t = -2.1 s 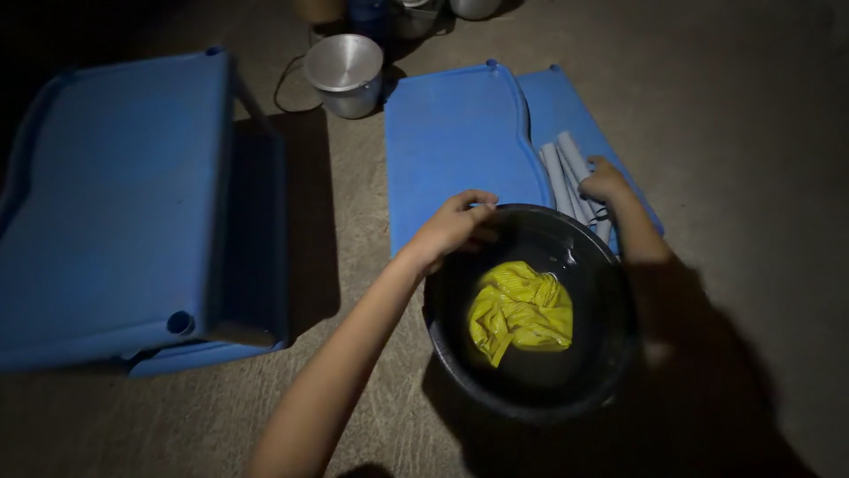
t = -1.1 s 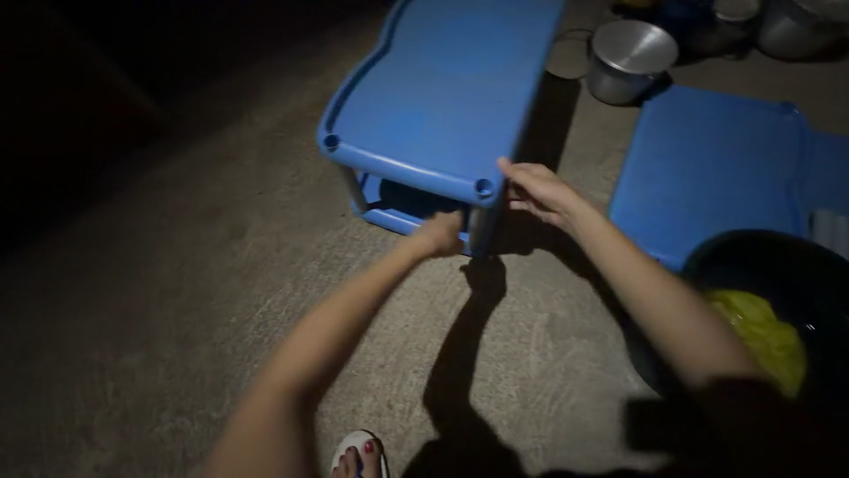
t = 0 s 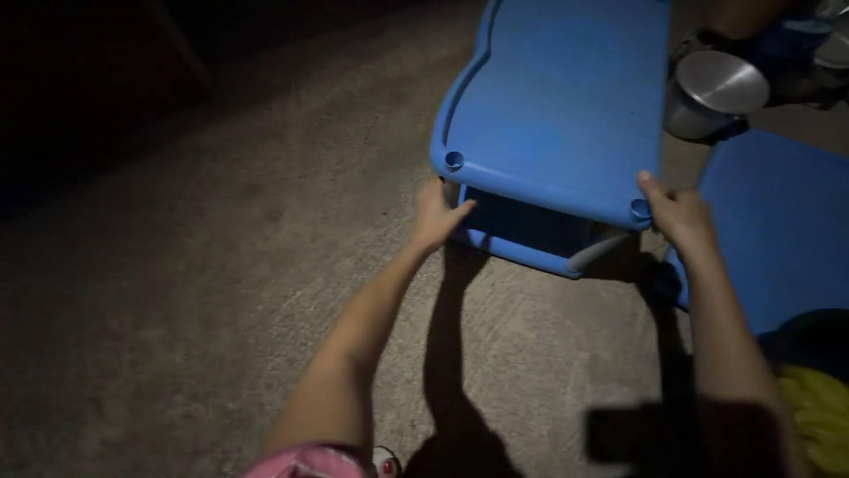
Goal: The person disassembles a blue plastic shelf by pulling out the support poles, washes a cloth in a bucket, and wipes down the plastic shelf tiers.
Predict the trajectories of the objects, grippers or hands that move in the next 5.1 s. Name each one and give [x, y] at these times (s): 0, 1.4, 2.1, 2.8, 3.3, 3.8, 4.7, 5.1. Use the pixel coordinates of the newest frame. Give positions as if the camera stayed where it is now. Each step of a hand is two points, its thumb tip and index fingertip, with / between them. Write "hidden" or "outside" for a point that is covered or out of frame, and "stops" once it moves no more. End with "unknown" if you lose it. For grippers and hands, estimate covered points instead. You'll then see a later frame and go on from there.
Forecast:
blue plastic shelf tier: [564, 100] [568, 107] [569, 194] [578, 159] [580, 134] [510, 184] [489, 192] [473, 200]
blue plastic shelf tier: [524, 228] [547, 234] [465, 69] [477, 50] [476, 49] [531, 72] [544, 94] [524, 102]
grey plastic support pole: hidden hidden [636, 27] [702, 2] outside [757, 146] [702, 182] [658, 209]
grey plastic support pole: [600, 248] [599, 259] [395, 248] [444, 260] [447, 199] hidden hidden hidden
grey plastic support pole: [448, 199] [454, 192] [481, 102] [409, 124] [435, 110] [452, 43] [456, 57] [459, 59]
left hand: [467, 200]/[446, 175] [482, 185]/[481, 189] [553, 171]/[550, 166] [450, 185]/[461, 173] [621, 99]/[612, 63] [500, 126]/[516, 110] [668, 275]/[707, 254] [627, 301]/[676, 280]
right hand: [639, 172]/[652, 190] [495, 193]/[487, 206] [572, 248]/[582, 170] [559, 228]/[526, 175] [670, 189]/[679, 160] [767, 155]/[741, 167] [676, 177]/[666, 190] [701, 160]/[683, 172]

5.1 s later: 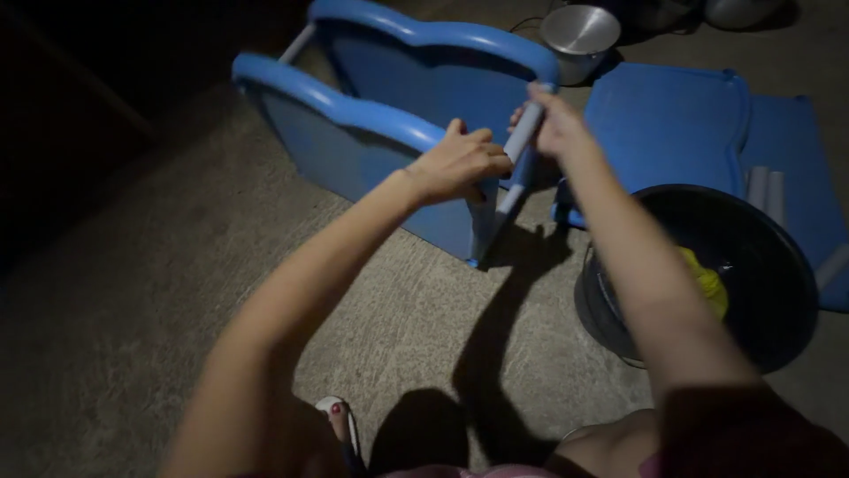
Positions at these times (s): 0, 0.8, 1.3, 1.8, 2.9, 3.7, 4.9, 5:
blue plastic shelf tier: [371, 162] [366, 113] [329, 85] [323, 109] [364, 104] [374, 138] [280, 87] [321, 87]
blue plastic shelf tier: [427, 80] outside outside outside outside outside [454, 116] [477, 138]
grey plastic support pole: [504, 212] [524, 54] [485, 6] outside outside outside [535, 78] [537, 92]
grey plastic support pole: [523, 133] outside outside outside [259, 6] outside [554, 15] [545, 73]
grey plastic support pole: [297, 44] hidden hidden hidden hidden [400, 62] hidden hidden
left hand: [477, 199]/[505, 172] [324, 70]/[297, 6] [464, 124]/[479, 61] [455, 116]/[463, 69] [471, 93]/[429, 82] [431, 173]/[428, 144] [305, 34]/outside [342, 19]/outside
right hand: [537, 82]/[532, 97] [502, 66]/[515, 70] [460, 15]/[466, 21] [420, 17]/[434, 11] outside outside [547, 63]/[517, 67] [561, 78]/[515, 98]

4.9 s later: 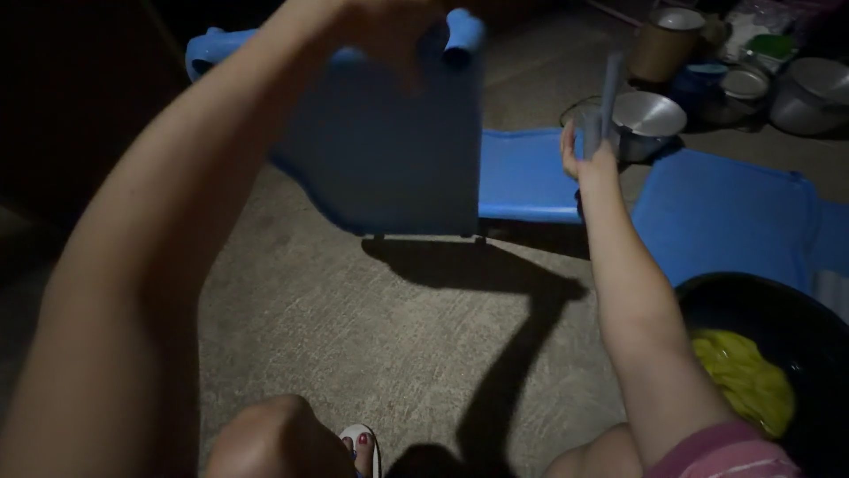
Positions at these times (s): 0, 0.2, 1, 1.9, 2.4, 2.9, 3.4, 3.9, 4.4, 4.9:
blue plastic shelf tier: [365, 133] [400, 136] [831, 145] [819, 270] [752, 224] stops
blue plastic shelf tier: [511, 173] [532, 194] [532, 194] [532, 194] [532, 194] [532, 194] [421, 175] [394, 133] [386, 127] [396, 123]
grey plastic support pole: [590, 146] [591, 159] [597, 226] [597, 226] [597, 226] [583, 226] [476, 222] [407, 186] [378, 185] [367, 188]
grey plastic support pole: [610, 93] [598, 142] [598, 142] [598, 142] [598, 142] [598, 142] [549, 167] [407, 224] [378, 245] [377, 245]
grey plastic support pole: hidden hidden [375, 180] [375, 180] [375, 180] [375, 180] [406, 157] [446, 127] [500, 87] [508, 88]
grey plastic support pole: hidden hidden [429, 115] [429, 115] [429, 115] hidden hidden hidden [470, 153] [474, 151]
left hand: [412, 96]/[424, 50] [444, 87]/[455, 30] [746, 40]/outside [705, 275]/[677, 284] [575, 282]/[565, 279] [485, 257]/[475, 255] [458, 224]/[450, 221] [409, 107]/[407, 119] [341, 143]/[367, 156] [339, 143]/[368, 156]
right hand: [603, 134]/[574, 135] [617, 149]/[570, 162] outside outside [834, 167]/[831, 155] [585, 224]/[590, 218] [494, 219]/[494, 212] [417, 206]/[431, 194] [393, 213]/[415, 203] [378, 216]/[388, 225]

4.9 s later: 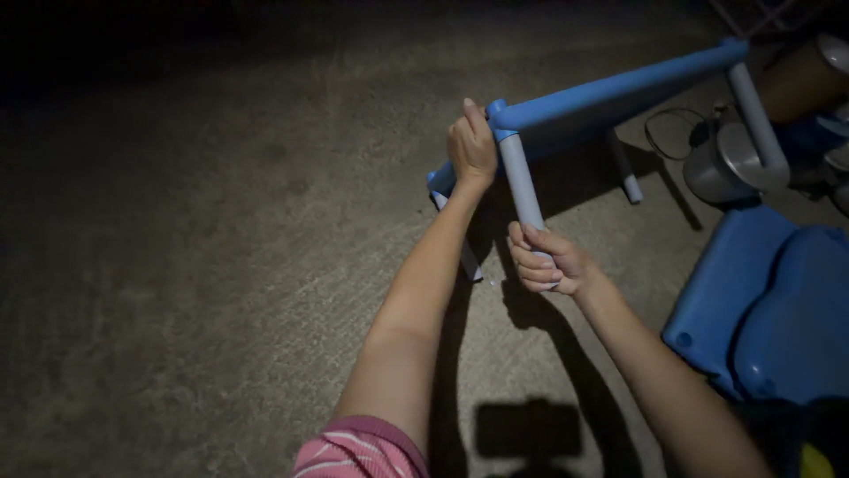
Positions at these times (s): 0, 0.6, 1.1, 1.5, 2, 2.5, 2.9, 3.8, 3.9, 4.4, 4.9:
blue plastic shelf tier: [590, 113] [563, 116] [561, 131] [561, 131] [553, 124] [567, 108] [577, 124] stops
grey plastic support pole: [524, 197] [557, 257] [790, 316] [788, 328] [734, 301] [734, 301] [618, 214] [799, 264] [841, 296] [810, 351] [774, 339]
grey plastic support pole: [464, 250] [465, 244] [469, 227] [469, 227] [468, 239] [484, 240] [471, 240] stops
grey plastic support pole: [756, 117] [759, 114] [780, 132] [780, 132] [772, 124] [771, 110] [762, 121] stops
grey plastic support pole: [624, 166] [626, 161] [652, 175] [652, 175] [632, 160] [629, 156] [630, 171] stops
left hand: [466, 100]/[488, 127] [456, 107]/[463, 124] [559, 208]/[548, 213] [587, 236]/[575, 230] [451, 195]/[415, 166] [465, 160]/[444, 149] [515, 250]/[495, 245] [731, 298]/[737, 257] [772, 330]/[785, 291] [774, 383]/[769, 362] [720, 239]/[743, 221]
right hand: [511, 232]/[508, 240] [550, 276]/[545, 274] [768, 327]/[793, 313] [759, 345]/[789, 333] [604, 252]/[598, 229] [517, 230]/[526, 221] [605, 246]/[602, 214] [774, 263]/[786, 247] [836, 288]/outside [799, 359]/[802, 337] [787, 344]/[797, 322]

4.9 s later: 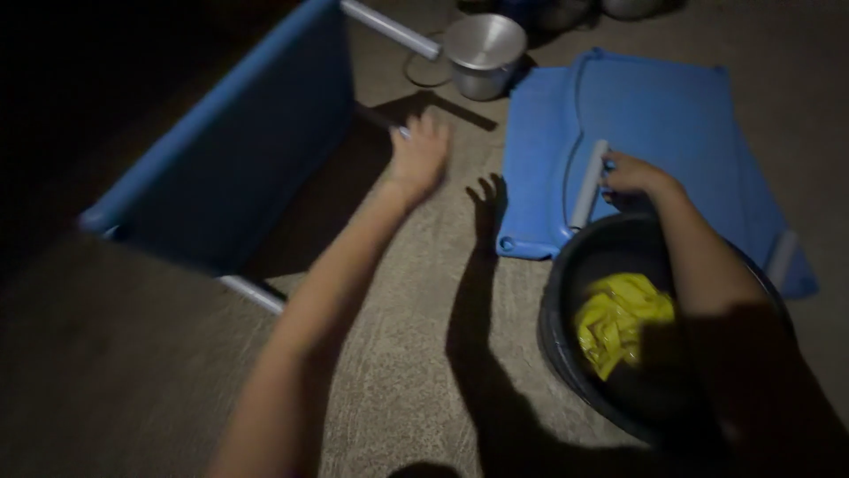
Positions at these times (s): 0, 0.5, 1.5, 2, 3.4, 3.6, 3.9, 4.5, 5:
blue plastic shelf tier: [239, 153] [233, 130] [229, 219] [197, 214] hidden hidden [73, 135] outside outside
grey plastic support pole: [255, 295] [264, 300] [151, 309] [151, 344] hidden hidden [308, 261] [249, 270] [256, 254]
grey plastic support pole: [391, 29] [387, 22] [411, 176] [390, 195] hidden [594, 190] stops
grey plastic support pole: [382, 122] [383, 118] [421, 228] [399, 221] hidden [491, 15] [374, 50] [273, 91] [349, 207]
left hand: [439, 153]/[445, 125] [233, 97]/[220, 56] [336, 161]/[336, 105] [346, 141]/[342, 112] unknown
right hand: [601, 182]/[603, 154] [503, 158]/[496, 131] [419, 237]/[430, 195] [397, 253]/[397, 255] [551, 79]/[542, 86] [487, 31]/[473, 4] [318, 137]/[344, 69] [261, 181]/[282, 148] [306, 263]/[321, 251]

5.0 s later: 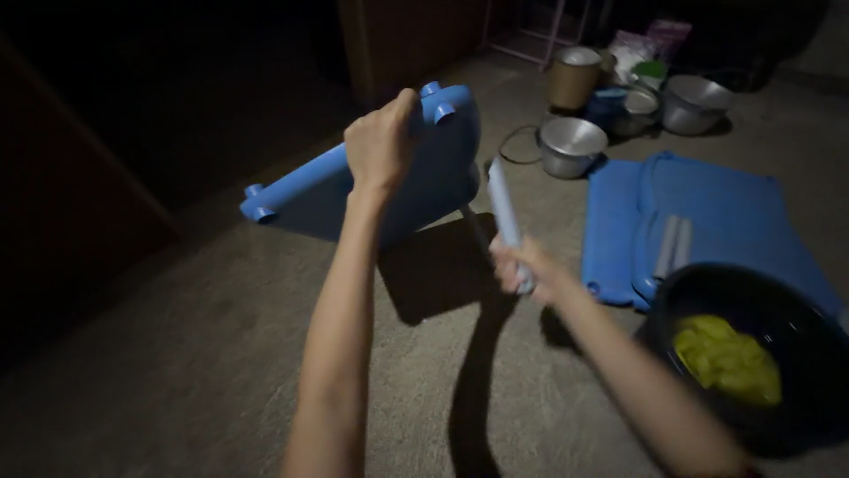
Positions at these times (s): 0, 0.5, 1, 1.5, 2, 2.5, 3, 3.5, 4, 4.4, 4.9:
blue plastic shelf tier: [378, 179] [500, 180] [482, 219] [456, 228] [423, 237] [465, 206] [533, 147] [457, 252] [452, 259] [450, 247] [450, 247]
grey plastic support pole: [476, 232] [661, 208] [639, 212] [580, 251] [560, 261] [579, 255] [589, 230] [707, 252] [618, 244] [566, 253] [590, 222]
grey plastic support pole: [509, 223] [708, 229] [697, 243] [687, 255] stops
left hand: [422, 122]/[409, 107] [421, 150]/[400, 142] [378, 240]/[363, 210] [494, 232]/[495, 202] [519, 202]/[526, 193] [540, 178]/[550, 167] [482, 75]/[477, 49] [353, 216]/[343, 230] [376, 260]/[359, 249] [440, 243]/[436, 229] [546, 327]/[550, 292]
right hand: [493, 250]/[497, 246] [694, 242]/[718, 236] [678, 222]/[688, 218] [562, 227]/[575, 212] [539, 240]/[543, 232] [565, 223]/[568, 223] [577, 227]/[593, 215] [702, 232]/[729, 227] [646, 231]/[658, 232] [559, 243]/[571, 227] [584, 232]/[582, 214]

